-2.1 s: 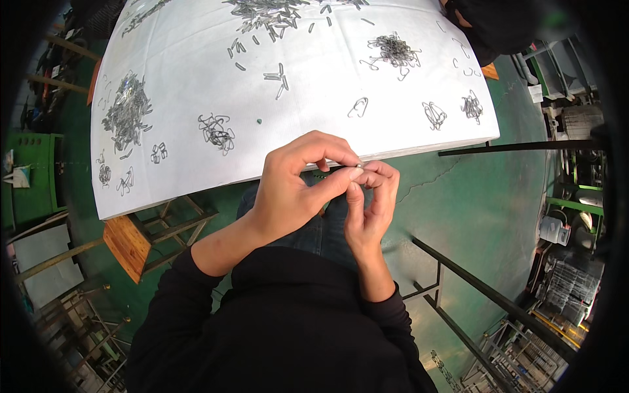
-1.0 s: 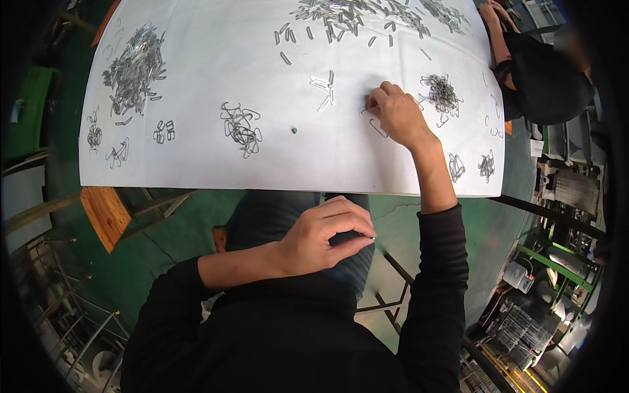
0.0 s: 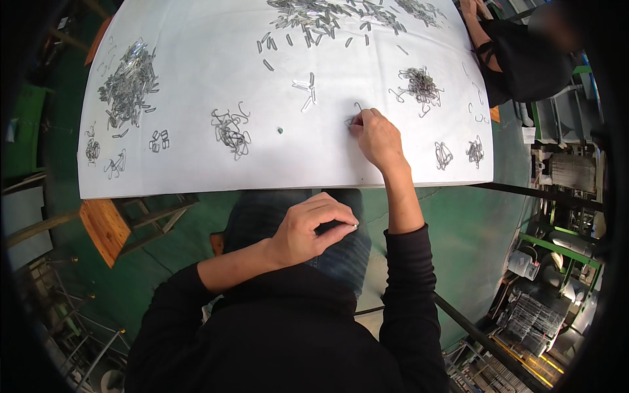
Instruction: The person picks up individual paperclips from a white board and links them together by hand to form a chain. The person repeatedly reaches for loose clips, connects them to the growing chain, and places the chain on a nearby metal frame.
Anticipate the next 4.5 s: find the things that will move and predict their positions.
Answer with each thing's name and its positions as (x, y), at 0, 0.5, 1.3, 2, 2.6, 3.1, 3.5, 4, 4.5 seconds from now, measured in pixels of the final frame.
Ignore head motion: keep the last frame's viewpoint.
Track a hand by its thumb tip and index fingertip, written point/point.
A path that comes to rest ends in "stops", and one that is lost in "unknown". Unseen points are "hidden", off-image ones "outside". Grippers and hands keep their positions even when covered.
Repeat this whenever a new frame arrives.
long chain of metal clips and hooks: (352, 226) (356, 218) (347, 219) (344, 208) (354, 212) (362, 211) (356, 203) (372, 228) (369, 227)
bent wire hook: (351, 123) (378, 210) (376, 222) (353, 199) (356, 201) (359, 200) hidden hidden hidden
flat silver clip: hidden hidden hidden (313, 110) (372, 196) (373, 197) (371, 205) hidden hidden
tangled bunch of wire hooks: (420, 85) (420, 85) (420, 85) (420, 85) (420, 85) (420, 85) (420, 85) (408, 78) (419, 79)
left hand: (350, 228)/(352, 223) (353, 222)/(358, 215) (306, 107)/(301, 101) (305, 114)/(305, 107) (367, 200)/(367, 193) (365, 202)/(367, 195) (361, 213)/(366, 206) (368, 233)/(372, 224) (365, 232)/(370, 223)
right hand: (356, 125)/(361, 123) (383, 215)/(380, 212) (370, 230)/(375, 227) (354, 211)/(357, 206) (356, 214)/(362, 209) (358, 213)/(364, 208) (364, 210)/(374, 199) (408, 82)/(417, 74) (433, 82)/(435, 73)

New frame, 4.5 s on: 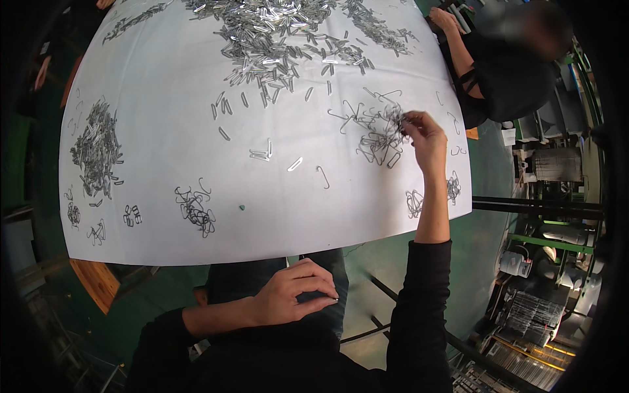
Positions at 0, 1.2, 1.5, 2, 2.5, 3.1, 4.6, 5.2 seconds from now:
long chain of metal clips and hooks: (334, 299) (300, 268) (299, 273) (325, 290) (326, 290) (317, 289) (322, 287) (326, 283)
tangled bunch of wire hooks: (387, 126) (389, 142) stops
bent wire hook: hidden (316, 182) (334, 142) (344, 216) (343, 303) (340, 307) hidden hidden
bent wire hook: hidden (346, 160) (346, 160) (346, 160) (346, 160) (346, 160) hidden (359, 236)
left hand: (330, 302)/(334, 296) (330, 311)/(332, 307) (327, 312)/(329, 307) (323, 293)/(324, 289) (322, 292)/(326, 280) (293, 163)/(288, 158) (322, 291)/(322, 284) (324, 287)/(324, 280)
right hand: (404, 126)/(406, 115) (356, 314)/(352, 307) (338, 143)/(340, 141) (345, 217)/(345, 214) (339, 296)/(342, 296) (334, 300)/(339, 297) (344, 156)/(351, 154) (358, 242)/(356, 236)

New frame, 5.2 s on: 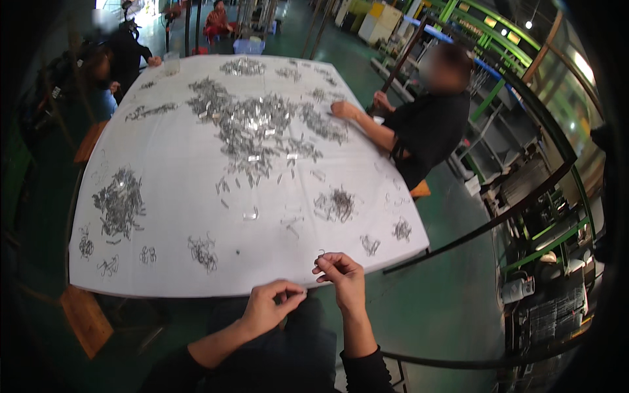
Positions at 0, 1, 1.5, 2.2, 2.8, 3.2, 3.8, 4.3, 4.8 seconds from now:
bent wire hook: (321, 257) (320, 285) (317, 295) (309, 292) hidden hidden hidden hidden hidden
flat silver clip: (256, 211) (256, 211) (255, 207) (311, 283) (309, 294) hidden hidden hidden hidden
bent wire hook: hidden (290, 222) (290, 222) (290, 222) (289, 220) (299, 225) (315, 293) (313, 289) (312, 294)
left hand: (302, 297)/(301, 290) (305, 297)/(303, 281) (258, 209)/(251, 206) (308, 287)/(307, 283) (304, 300)/(304, 295) (304, 301)/(305, 296) (302, 301)/(303, 285) (303, 297)/(300, 279) (250, 214)/(247, 212)
right hand: (320, 259)/(319, 257) (316, 291)/(319, 291) (311, 298)/(317, 297) (305, 298)/(312, 296) (296, 223)/(297, 220) (299, 228)/(301, 228) (317, 295)/(319, 293) (317, 292)/(319, 291) (315, 297)/(318, 296)

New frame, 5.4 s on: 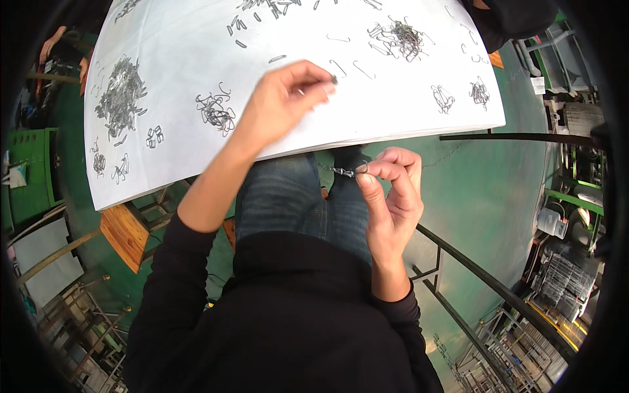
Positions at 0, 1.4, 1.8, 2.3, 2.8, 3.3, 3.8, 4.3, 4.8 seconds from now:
long chain of metal clips and hooks: (340, 171) (353, 156) (358, 155) (411, 178) (522, 294) (503, 371) outside outside outside
flat silver clip: (333, 81) (373, 162) hidden hidden hidden hidden hidden hidden hidden
bent wire hook: (364, 70) (396, 98) (421, 194) (491, 214) hidden hidden hidden hidden hidden
left hand: (325, 90)/(325, 86) (364, 168)/(367, 160) (379, 172)/(382, 166) (413, 178)/(425, 155) (434, 138)/(455, 125) (468, 143)/(479, 136) (508, 369)/(513, 383) unknown
right hand: (355, 175)/(360, 172) (396, 109)/(390, 106) (428, 175)/(418, 172) (486, 199)/(481, 194) unknown

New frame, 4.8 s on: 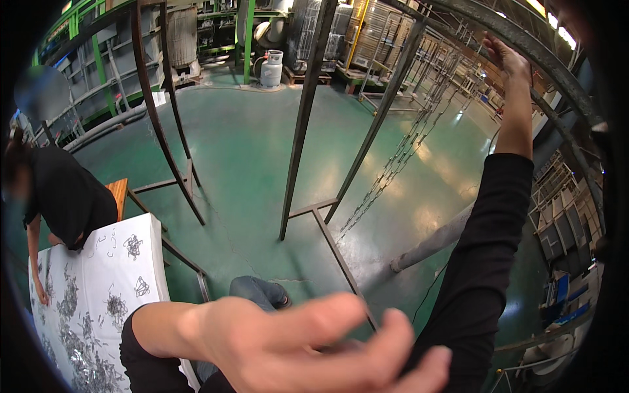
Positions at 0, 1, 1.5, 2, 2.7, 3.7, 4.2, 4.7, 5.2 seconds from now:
long chain of metal clips and hooks: (405, 152) (383, 170) (383, 170) (383, 170) (383, 170) (383, 170) (383, 170) hidden hidden
thin chain of metal clips and hooks: hidden (387, 185) (387, 185) (382, 173) (377, 182) (380, 190) (326, 240) (194, 314) (138, 335)
left hand: (396, 376)/(433, 379) (183, 271)/(194, 253) (209, 268)/(223, 254) (213, 272)/(225, 258) (222, 271)/(237, 257) unknown
right hand: (486, 32)/(487, 32) (400, 209)/(402, 205) (353, 230)/(356, 226) (350, 221)/(351, 218) (355, 230)/(357, 228) (362, 234)/(365, 235) (363, 244)/(365, 244) (271, 239)/(275, 241) (191, 264)/(195, 261)

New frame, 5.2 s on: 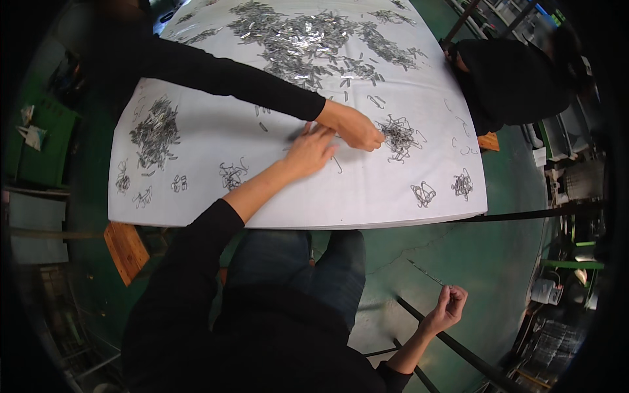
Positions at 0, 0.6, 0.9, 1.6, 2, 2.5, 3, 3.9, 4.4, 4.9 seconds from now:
thin chain of metal clips and hooks: (426, 273) (411, 280) (401, 272) (356, 263) (346, 261) (339, 263) (339, 266) (326, 245) (332, 237) (323, 232)
handful of flat silver clips: hidden (301, 95) (305, 131) (302, 127) stops
flat silver clip: hidden hidden hidden hidden hidden (314, 154) (355, 235) (336, 248) hidden hidden
bent wire hook: hidden hidden (365, 166) (365, 166) (365, 166) (365, 166) (365, 166) (365, 167) (417, 187) hidden
left hand: (332, 148)/(331, 129) (320, 114)/(323, 100) (319, 151)/(325, 136) (315, 153)/(315, 148) (317, 155)/(319, 147) (314, 150)/(314, 145) (348, 239)/(354, 231) (330, 249)/(332, 244) (329, 242)/(331, 239) (327, 238)/(329, 234)
right hand: (445, 288)/(447, 293) (428, 294)/(430, 300) (420, 284)/(424, 288) (364, 266)/(373, 270) (349, 263)/(356, 269) (344, 263)/(352, 268) (343, 262)/(350, 267) (374, 175)/(377, 172) (416, 185)/(421, 184) (366, 152)/(370, 149)

